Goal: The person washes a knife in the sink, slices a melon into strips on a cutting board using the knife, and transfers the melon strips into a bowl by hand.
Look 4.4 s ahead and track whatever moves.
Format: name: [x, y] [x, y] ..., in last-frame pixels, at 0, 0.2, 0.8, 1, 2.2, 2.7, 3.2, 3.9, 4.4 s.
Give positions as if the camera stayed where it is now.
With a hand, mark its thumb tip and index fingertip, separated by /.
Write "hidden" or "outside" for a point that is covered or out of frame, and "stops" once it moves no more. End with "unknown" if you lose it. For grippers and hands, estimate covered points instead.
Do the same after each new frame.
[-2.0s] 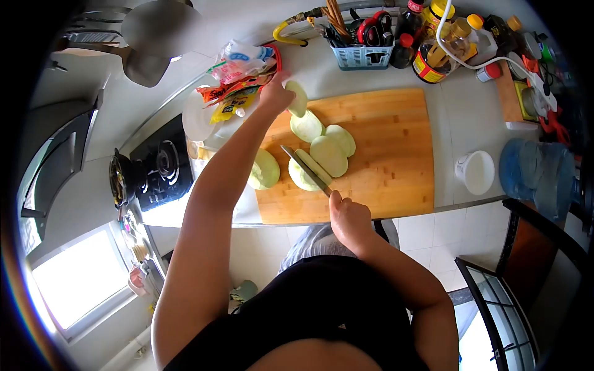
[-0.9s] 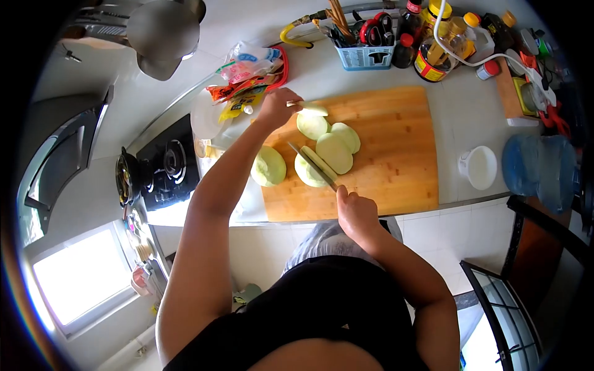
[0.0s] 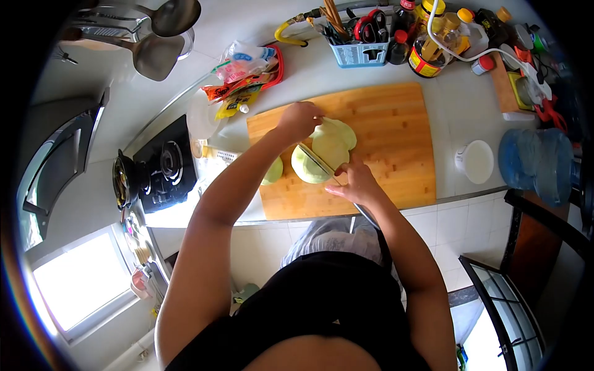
steel kitchen knife: [327, 171] [327, 171] [317, 174] [313, 170] [317, 169] [318, 171] stops
pale green melon slice: [316, 124] [317, 124] [310, 119] [310, 119] [328, 145] [332, 151] [332, 151] hidden hidden
pale green melon slice: [344, 134] [344, 134] [344, 134] [344, 134] [344, 134] [348, 141] [346, 142] [330, 149] [330, 149]
left hand: [320, 122]/[320, 115] [321, 123]/[322, 119] [313, 147]/[320, 144] [311, 116]/[309, 100] [329, 137]/[335, 132] [341, 137]/[346, 130] [344, 143]/[353, 136] [308, 164]/[310, 159] [301, 170]/[312, 162]
right hand: [330, 189]/[338, 175] [329, 188]/[335, 171] [324, 193]/[332, 164] [327, 196]/[333, 167] [331, 187]/[336, 162] [330, 190]/[333, 164] [335, 190]/[338, 173] [324, 188]/[329, 173] [325, 191]/[321, 167]

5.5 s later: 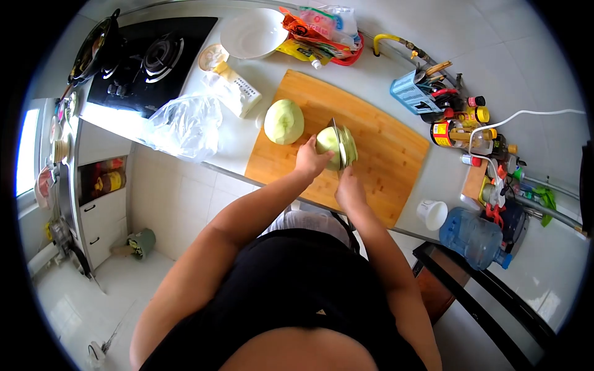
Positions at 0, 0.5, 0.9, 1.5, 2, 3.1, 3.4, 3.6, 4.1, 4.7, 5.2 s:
steel kitchen knife: [341, 148] [345, 147] [343, 155] [335, 150] [339, 149] [342, 171] [342, 171] [342, 171] [341, 165] [335, 156] [337, 152]
pale green melon slice: hidden hidden hidden hidden hidden [330, 146] [332, 145] [346, 157] [349, 146] stops
left hand: [327, 153]/[318, 139] [330, 153]/[317, 136] [328, 153]/[316, 136] [331, 153]/[317, 136] [329, 153]/[322, 138] [336, 155]/[328, 143] [335, 154]/[326, 143] [339, 156]/[326, 142] [339, 155]/[323, 140] [334, 153]/[322, 140] [332, 151]/[314, 137]
right hand: [343, 183]/[348, 172] [349, 184]/[358, 173] [346, 191]/[354, 183] [335, 185]/[341, 174] [342, 187]/[349, 170] [344, 162]/[343, 158] [337, 165]/[336, 163] [355, 163]/[357, 165] [353, 182]/[356, 186] [337, 182]/[343, 179] [334, 182]/[341, 180]

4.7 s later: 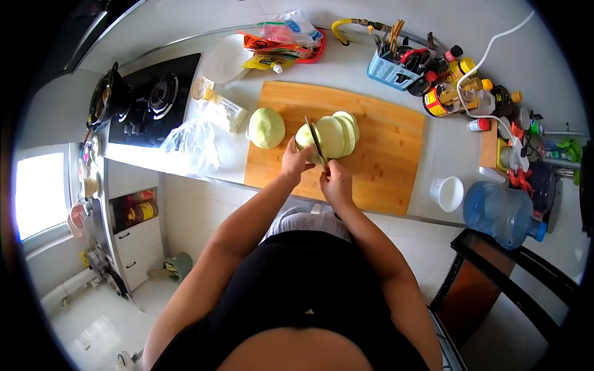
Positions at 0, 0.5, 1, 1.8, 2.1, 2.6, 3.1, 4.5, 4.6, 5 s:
steel kitchen knife: [317, 148] [320, 145] [316, 136] [312, 138] [310, 137] [319, 140] [312, 143] [302, 134] stops
left hand: [313, 145]/[303, 137] [311, 144]/[297, 135] [310, 144]/[299, 136] [311, 144]/[299, 136] [309, 146]/[299, 137] [310, 146]/[300, 136] [310, 146]/[300, 136] [300, 146]/[296, 139] stops
right hand: [323, 173]/[327, 168] [321, 174]/[328, 171] [325, 161]/[333, 166] [319, 165]/[327, 168] [317, 162]/[323, 166] [323, 163]/[330, 163] [319, 170]/[328, 173] [310, 160]/[319, 162] stops

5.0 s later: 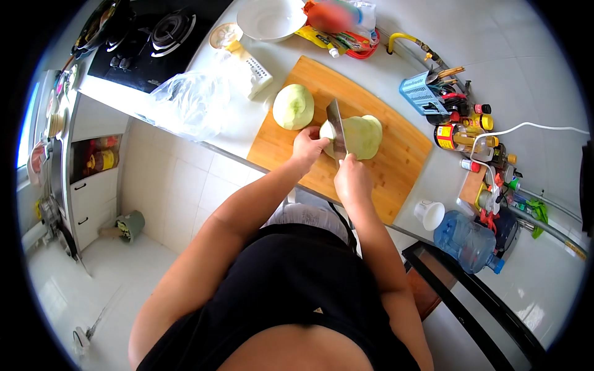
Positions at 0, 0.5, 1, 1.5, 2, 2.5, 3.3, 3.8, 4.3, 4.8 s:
steel kitchen knife: [338, 132] [330, 130] [338, 135] [335, 132] [326, 131] [377, 144] [393, 161] [409, 147] [412, 163] [397, 152]
peeled pale green melon: [328, 134] [327, 133] [326, 135] [327, 134] [329, 136] [346, 139] [381, 144] [388, 136] [388, 136] [379, 136]
left hand: [326, 139]/[322, 130] [325, 139]/[320, 132] [326, 138]/[319, 131] [326, 138]/[319, 132] [326, 140]/[318, 134] [320, 143]/[316, 130] [349, 154]/[355, 120] [334, 137]/[339, 122] [365, 130]/[370, 104] [387, 135]/[389, 107]
right hand: [343, 161]/[349, 165] [333, 159]/[338, 162] [343, 164]/[348, 167] [344, 163]/[347, 164] [334, 164]/[336, 162] [374, 167]/[378, 171] [386, 181]/[385, 187] [401, 169]/[402, 172] [404, 181]/[405, 185] [385, 170]/[384, 176]

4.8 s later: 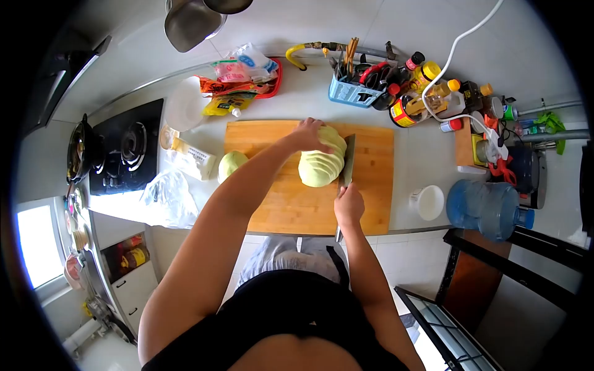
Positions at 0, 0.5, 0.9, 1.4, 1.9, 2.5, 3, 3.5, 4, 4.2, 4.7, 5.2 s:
steel kitchen knife: [348, 162] [344, 163] [318, 162] [319, 157] [312, 165] [307, 161] [309, 167] [308, 167] [308, 167] [305, 171] [306, 173] [302, 178]
peeled pale green melon: [322, 158] [325, 169] [300, 171] [300, 172] [296, 175] [296, 176] [295, 178] [295, 177] [296, 178] [294, 180] [298, 187] [297, 187]
left hand: [329, 152]/[322, 123] [313, 194]/[334, 152] [302, 193]/[300, 153] [302, 189]/[298, 155] [300, 194]/[295, 161] [301, 195]/[298, 165] [301, 195]/[292, 160] [301, 194]/[291, 162] [301, 195]/[291, 164] [300, 194]/[291, 164] [306, 200]/[293, 171] [306, 203]/[286, 172]
right hand: [343, 187]/[347, 192] [341, 188]/[347, 190] [324, 188]/[329, 187] [331, 184]/[337, 184] [328, 191]/[332, 190] [324, 187]/[330, 185] [323, 193]/[328, 188] [326, 196]/[328, 186] [323, 198]/[329, 197] [324, 202]/[327, 197] [320, 203]/[324, 195] [324, 203]/[330, 202]

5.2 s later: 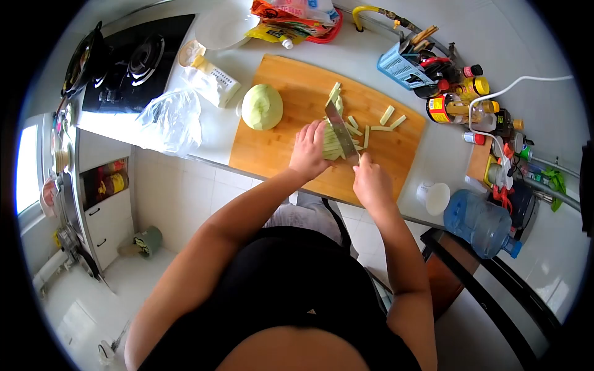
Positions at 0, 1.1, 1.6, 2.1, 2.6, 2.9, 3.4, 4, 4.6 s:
steel kitchen knife: [342, 134] [337, 133] [332, 138] [333, 138] [333, 141] [327, 137] [330, 142] [337, 151] [326, 144]
peeled pale green melon: [330, 141] [325, 146] [322, 144] [323, 144] [324, 147] [320, 145] [322, 149] stops
left hand: [332, 160]/[324, 122] [328, 163]/[319, 129] [328, 162]/[318, 128] [328, 161]/[316, 128] [328, 162]/[316, 130] [328, 161]/[316, 129] [329, 167]/[313, 133] stops
right hand: [357, 166]/[363, 166] [351, 163]/[357, 160] [352, 171]/[356, 166] [345, 168]/[349, 165] [354, 173]/[358, 169] [344, 168]/[346, 162] [340, 165]/[346, 161] [355, 177]/[361, 174] [338, 169]/[343, 165]

